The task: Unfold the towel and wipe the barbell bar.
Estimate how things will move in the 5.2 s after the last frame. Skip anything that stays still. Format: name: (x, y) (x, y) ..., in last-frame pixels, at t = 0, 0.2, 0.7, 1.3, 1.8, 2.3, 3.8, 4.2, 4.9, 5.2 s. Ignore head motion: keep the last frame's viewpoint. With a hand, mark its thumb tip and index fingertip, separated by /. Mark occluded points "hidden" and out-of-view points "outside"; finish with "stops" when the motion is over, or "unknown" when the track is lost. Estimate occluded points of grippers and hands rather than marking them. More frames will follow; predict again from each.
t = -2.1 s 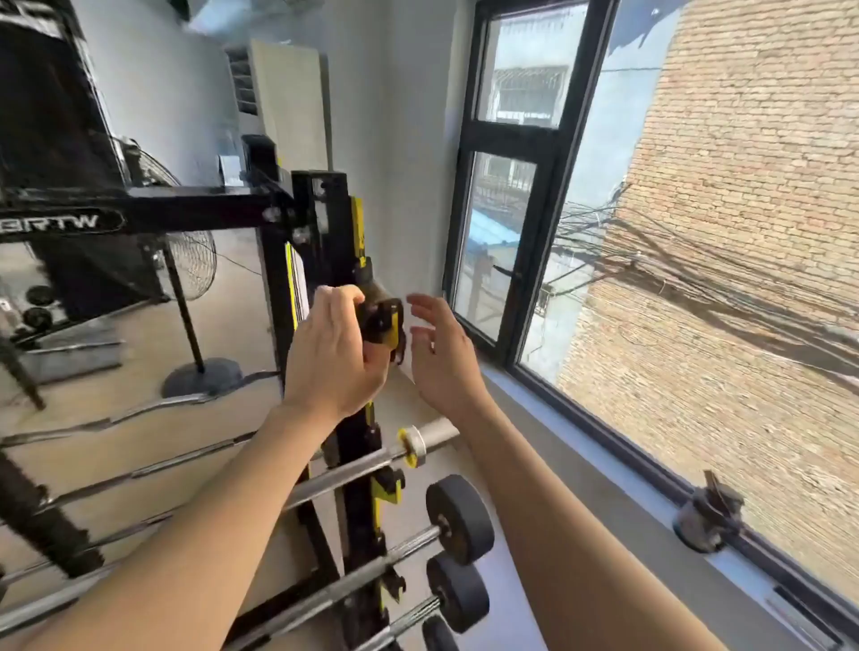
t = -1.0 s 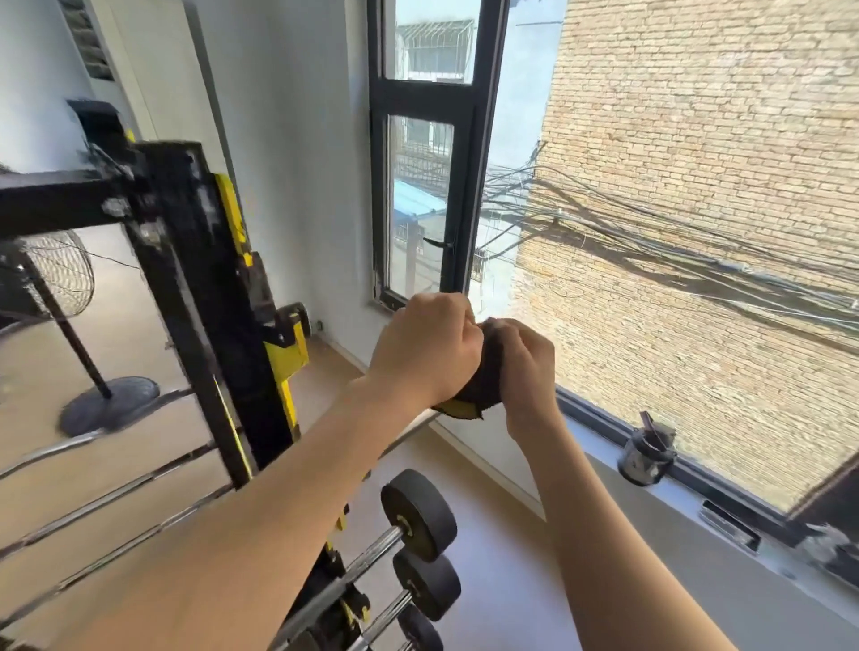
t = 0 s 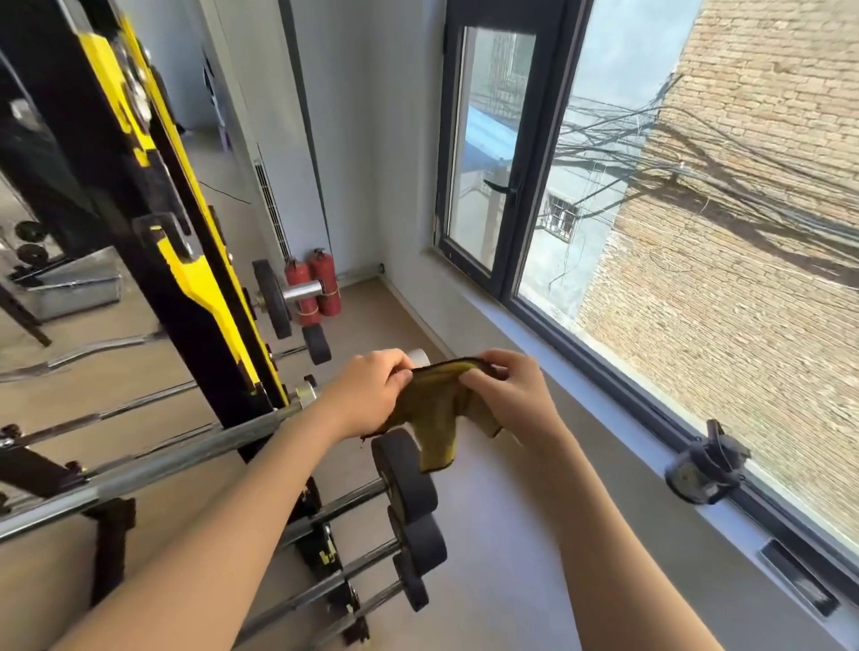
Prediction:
yellow and dark gray towel: (436, 405) (409, 406) (338, 401) (373, 379) (374, 373) (389, 368) (371, 360) (335, 368) (308, 389) (284, 402)
left hand: (410, 369)/(415, 383) (387, 359)/(390, 370) (300, 373)/(305, 357) (284, 405)/(287, 391) (322, 427)/(310, 393) (318, 426)/(306, 396) (324, 430)/(301, 399) (332, 435)/(308, 394) (210, 440)/(231, 427) (124, 435)/(150, 431)
right hand: (461, 371)/(461, 376) (436, 355)/(469, 348) (349, 359)/(344, 362) (372, 351)/(378, 378) (360, 371)/(368, 366) (434, 343)/(410, 362) (381, 341)/(394, 371) (344, 370)/(355, 380) (264, 404)/(280, 411) (241, 451)/(244, 446)

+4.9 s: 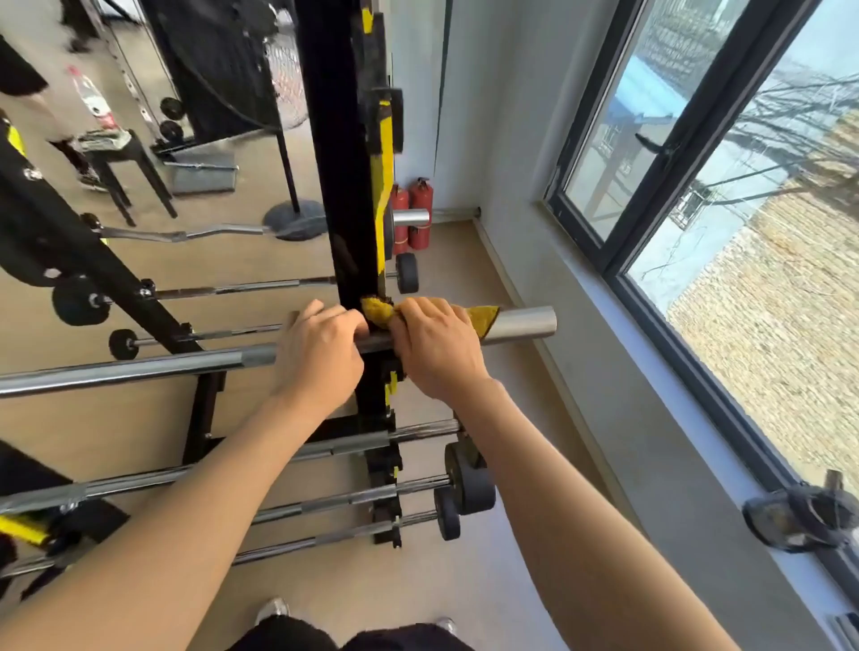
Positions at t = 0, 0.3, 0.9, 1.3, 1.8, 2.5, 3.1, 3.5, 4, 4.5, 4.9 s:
yellow and dark gray towel: (436, 317) (412, 323) (296, 342) (285, 359) (306, 355) (309, 345) (204, 385) (126, 385) (102, 374) (238, 367) (100, 400)
left hand: (339, 339)/(357, 333) (271, 313)/(290, 316) (206, 314)/(229, 324) (179, 317)/(214, 327) (260, 324)/(284, 320) (210, 313)/(218, 324) (106, 354)/(132, 346) outside outside (27, 346)/(59, 357) (68, 302)/(104, 312)
right hand: (394, 319)/(404, 331) (365, 358)/(367, 354) (229, 348)/(247, 352) (280, 364)/(301, 336) (322, 367)/(314, 336) (238, 373)/(227, 343) (156, 356)/(227, 369) (119, 382)/(124, 362) (27, 410)/(15, 369) (210, 369)/(229, 363) (57, 387)/(129, 373)

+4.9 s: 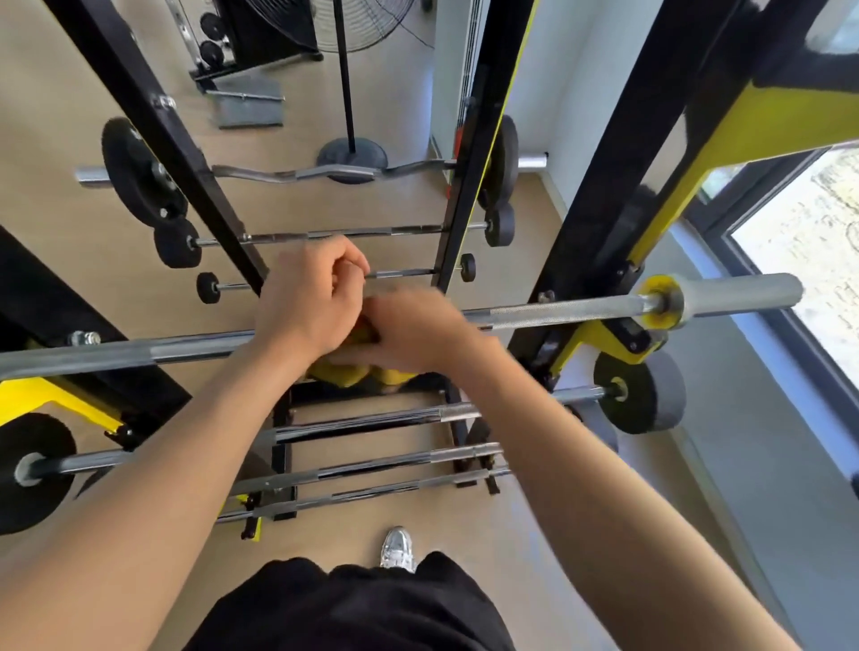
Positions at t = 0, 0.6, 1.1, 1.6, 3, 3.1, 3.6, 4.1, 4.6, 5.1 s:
yellow and dark gray towel: (362, 360) (345, 350) (260, 338) (217, 378) outside outside outside outside outside outside
left hand: (350, 256)/(369, 268) (199, 306)/(206, 335) (84, 300)/(117, 301) (64, 319)/(101, 320) outside outside outside outside outside outside
right hand: (333, 346)/(376, 332) (305, 300)/(360, 338) (138, 349)/(179, 345) (164, 311)/(213, 344) outside outside outside outside outside outside

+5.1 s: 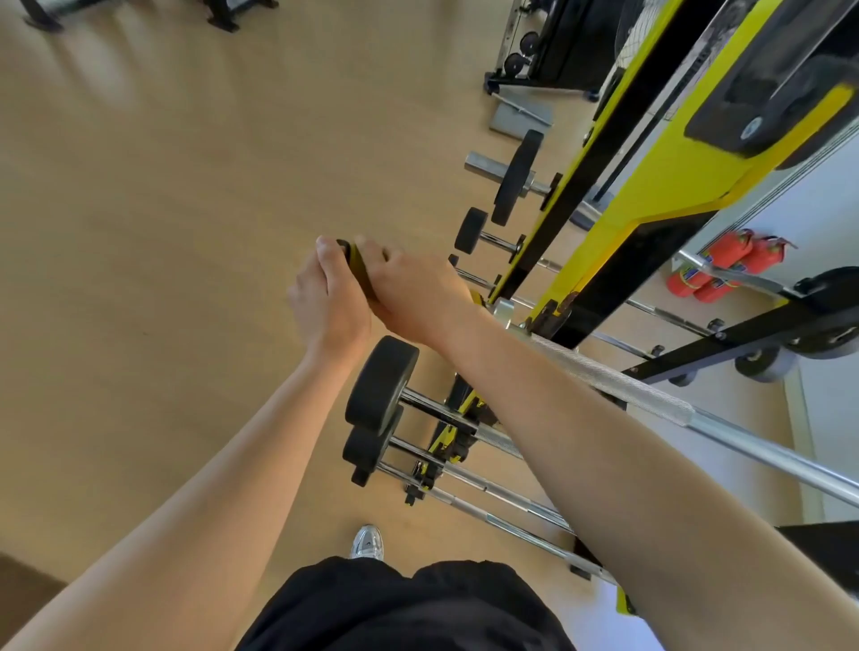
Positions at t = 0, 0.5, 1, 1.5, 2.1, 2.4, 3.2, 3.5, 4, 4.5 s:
yellow and dark gray towel: (360, 271) (386, 306) (418, 321) (457, 337) (561, 381) (619, 428) (701, 420) (641, 416) (645, 426) (631, 431)
left hand: (317, 245)/(350, 283) (324, 244)/(360, 272) (372, 258)/(361, 259) (400, 299)/(395, 257) (555, 314)/(559, 315) (640, 390)/(622, 383) (673, 346)/(657, 332) (650, 361)/(637, 351) (599, 393)/(613, 356) (603, 375)/(608, 365)
right hand: (370, 293)/(365, 242) (383, 296)/(407, 272) (405, 318)/(445, 295) (448, 341)/(461, 305) (570, 413)/(568, 345) (607, 440)/(631, 377) (761, 381)/(805, 374) (653, 413)/(662, 367) (615, 361)/(616, 395) (617, 390)/(635, 391)

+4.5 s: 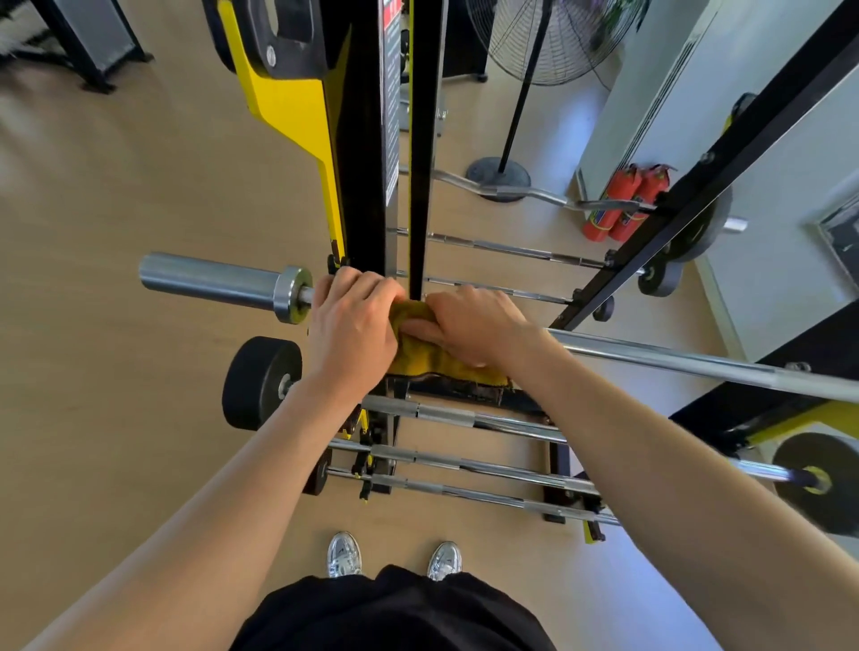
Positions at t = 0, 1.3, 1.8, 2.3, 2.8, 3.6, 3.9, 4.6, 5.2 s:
yellow and dark gray towel: (436, 352) (411, 314) (390, 314) (399, 325) (419, 336) (349, 305) (349, 289) (351, 290) (399, 306)
left hand: (381, 306)/(390, 298) (338, 307)/(334, 283) (336, 296)/(336, 279) (338, 303)/(334, 283) (334, 300)/(336, 282) (348, 345)/(306, 259) (354, 342)/(310, 263) (350, 340)/(312, 273) (348, 341)/(313, 263)
right hand: (404, 317)/(439, 317) (428, 340)/(434, 312) (386, 320)/(401, 306) (389, 309)/(418, 311) (406, 294)/(425, 310) (369, 325)/(367, 286) (323, 287)/(375, 312) (334, 272)/(375, 319) (383, 300)/(408, 312)

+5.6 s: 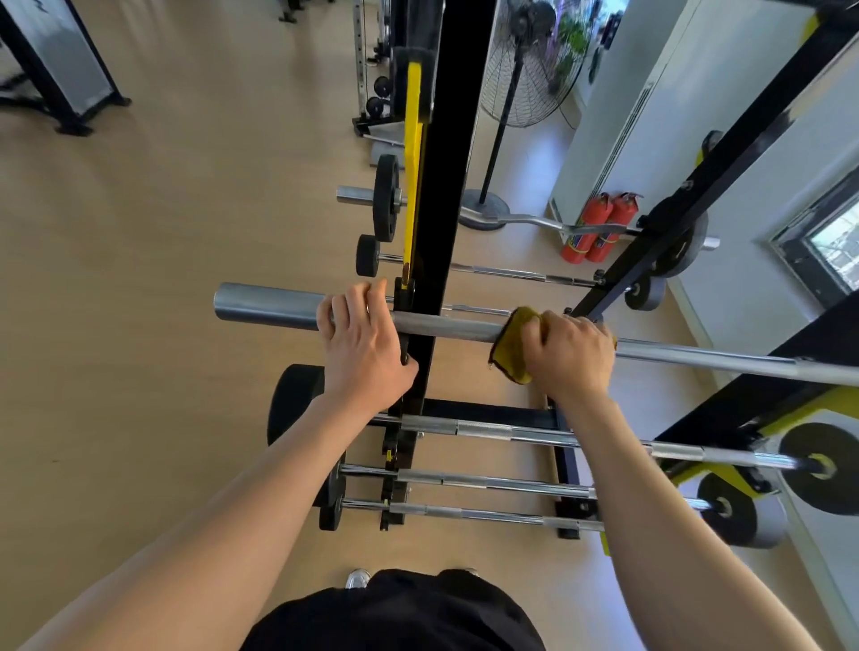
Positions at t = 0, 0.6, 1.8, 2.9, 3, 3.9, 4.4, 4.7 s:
yellow and dark gray towel: (518, 344) (506, 344) (628, 349) (669, 384) (712, 373) (806, 369) outside outside
left hand: (413, 359)/(378, 285) (411, 359)/(384, 279) (508, 340)/(507, 338) (722, 297)/(690, 321) (722, 299)/(700, 324) (743, 381)/(740, 363) (743, 384)/(741, 366) (745, 389)/(740, 371)
right hand: (539, 317)/(546, 347) (513, 296)/(529, 334) (656, 321)/(661, 361) (680, 376)/(670, 345) (735, 378)/(712, 353) (834, 396)/(831, 355) (831, 374)/outside (838, 364)/outside

